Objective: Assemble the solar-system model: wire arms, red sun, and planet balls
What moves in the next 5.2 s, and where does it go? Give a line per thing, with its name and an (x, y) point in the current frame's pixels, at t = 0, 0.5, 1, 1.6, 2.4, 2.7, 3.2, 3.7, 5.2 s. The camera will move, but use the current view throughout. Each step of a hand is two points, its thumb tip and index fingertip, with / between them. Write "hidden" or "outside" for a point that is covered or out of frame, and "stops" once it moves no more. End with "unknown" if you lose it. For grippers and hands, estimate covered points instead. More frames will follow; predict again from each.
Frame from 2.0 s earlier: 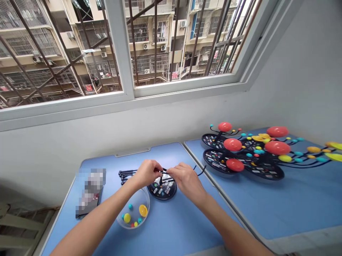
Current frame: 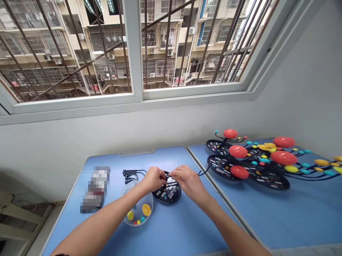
long curved black wire arm: (190, 176) (189, 176) (190, 179) (193, 178) (191, 174) (191, 178) (190, 177) (187, 177) (182, 180)
left hand: (165, 183)/(168, 184) (164, 183)/(168, 184) (163, 182)/(167, 184) (123, 240)/(129, 232) (103, 253)/(109, 242) (117, 244)/(124, 235) (163, 182)/(168, 173) (165, 181)/(168, 181) (159, 191)/(161, 192)
right hand: (173, 174)/(168, 179) (174, 174)/(167, 179) (172, 176)/(168, 179) (173, 177)/(169, 176) (169, 175)/(168, 169) (168, 177)/(167, 172) (172, 176)/(167, 179) (172, 179)/(167, 183) (171, 196)/(169, 190)

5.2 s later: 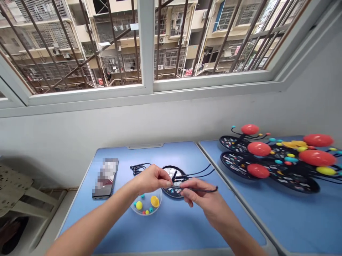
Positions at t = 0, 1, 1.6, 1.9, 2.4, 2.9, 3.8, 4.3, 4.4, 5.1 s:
long curved black wire arm: (194, 189) (196, 171) (195, 171) (195, 171) (195, 171) (195, 176) hidden hidden hidden hidden
curved black wire arm: hidden hidden hidden hidden hidden hidden (141, 155) (181, 172) (184, 174) (193, 173)
left hand: (169, 184)/(171, 185) (175, 171)/(179, 171) (175, 172)/(179, 171) (177, 173)/(179, 172) (175, 173)/(178, 172) (173, 181)/(175, 181) (132, 161)/(134, 161) (177, 174)/(182, 175) (179, 175)/(184, 175) (175, 173)/(180, 173)
right hand: (183, 190)/(180, 184) (186, 169)/(182, 173) (183, 171)/(182, 176) (185, 168)/(183, 175) (185, 170)/(183, 177) (180, 175)/(180, 182) (191, 187)/(184, 190) (186, 174)/(180, 180) (187, 173)/(183, 180) (185, 170)/(183, 178)

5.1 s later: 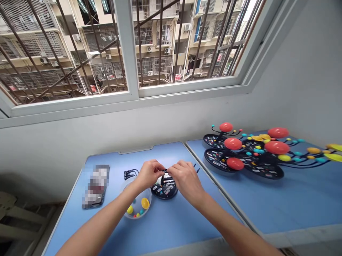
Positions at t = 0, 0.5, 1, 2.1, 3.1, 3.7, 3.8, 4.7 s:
medium curved black wire arm: hidden hidden hidden (131, 171) (137, 166) (171, 175) stops
left hand: (162, 174)/(167, 173) (162, 173)/(167, 174) (162, 175)/(167, 175) (123, 172)/(128, 172) (134, 167)/(135, 169) (160, 171)/(164, 174) (163, 173)/(166, 174) (163, 174)/(166, 177)
right hand: (171, 170)/(170, 177) (170, 171)/(170, 178) (168, 172)/(168, 178) (173, 182)/(169, 186) (170, 184)/(164, 188) (171, 176)/(169, 179) (174, 174)/(171, 179) (175, 175)/(171, 175)

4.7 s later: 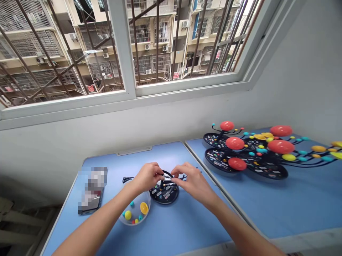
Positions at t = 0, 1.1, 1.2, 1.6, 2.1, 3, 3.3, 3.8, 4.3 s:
medium curved black wire arm: (172, 176) (167, 174) (167, 174) (166, 175) (165, 175) (164, 178) stops
right hand: (175, 178)/(171, 178) (168, 173)/(166, 181) (167, 173)/(166, 181) (166, 173)/(167, 182) (167, 172)/(166, 179) (167, 176)/(168, 182) (168, 177)/(168, 182) (168, 177)/(169, 182) (166, 179)/(166, 179)

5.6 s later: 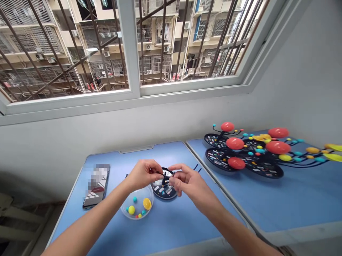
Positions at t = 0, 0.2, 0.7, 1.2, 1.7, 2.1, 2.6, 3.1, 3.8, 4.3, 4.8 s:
short curved black wire arm: (169, 176) (172, 173) (175, 170) (175, 171) (175, 167) (175, 165) (173, 167) (173, 167) (173, 167) hidden hidden
short black wire arm: hidden hidden hidden hidden hidden hidden hidden (131, 174) (172, 183) (174, 164) (175, 162)
left hand: (163, 176)/(162, 174) (166, 174)/(165, 172) (165, 172)/(166, 171) (166, 173)/(168, 173) (167, 175)/(168, 175) (167, 174)/(169, 175) (154, 169)/(155, 168) (127, 173)/(130, 175) (173, 187)/(174, 183) (170, 165)/(174, 165) (169, 167)/(173, 166)
right hand: (169, 177)/(168, 173) (171, 173)/(174, 177) (175, 173)/(176, 177) (175, 174)/(176, 178) (175, 172)/(173, 172) (175, 169)/(172, 167) (179, 171)/(175, 172) (173, 195)/(169, 200) (177, 185)/(176, 189) (179, 162)/(175, 164) (177, 163)/(175, 168)

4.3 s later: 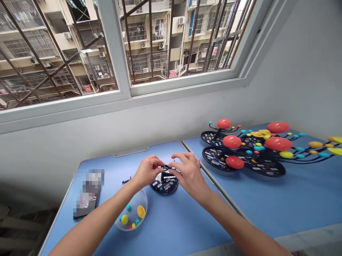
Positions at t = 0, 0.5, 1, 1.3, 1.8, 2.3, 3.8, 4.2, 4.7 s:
shortest black wire arm: (127, 181) (127, 181) (127, 181) (127, 181) (127, 181) (127, 181) (165, 167) stops
left hand: (163, 169)/(167, 169) (163, 171)/(167, 169) (163, 171)/(166, 168) (163, 172)/(166, 168) (162, 170)/(166, 169) (154, 171)/(159, 164) (161, 167)/(165, 167) stops
right hand: (172, 166)/(168, 168) (171, 167)/(169, 172) (169, 164)/(168, 171) (168, 164)/(165, 170) (168, 165)/(165, 172) (167, 168)/(165, 174) (168, 169)/(167, 170) stops

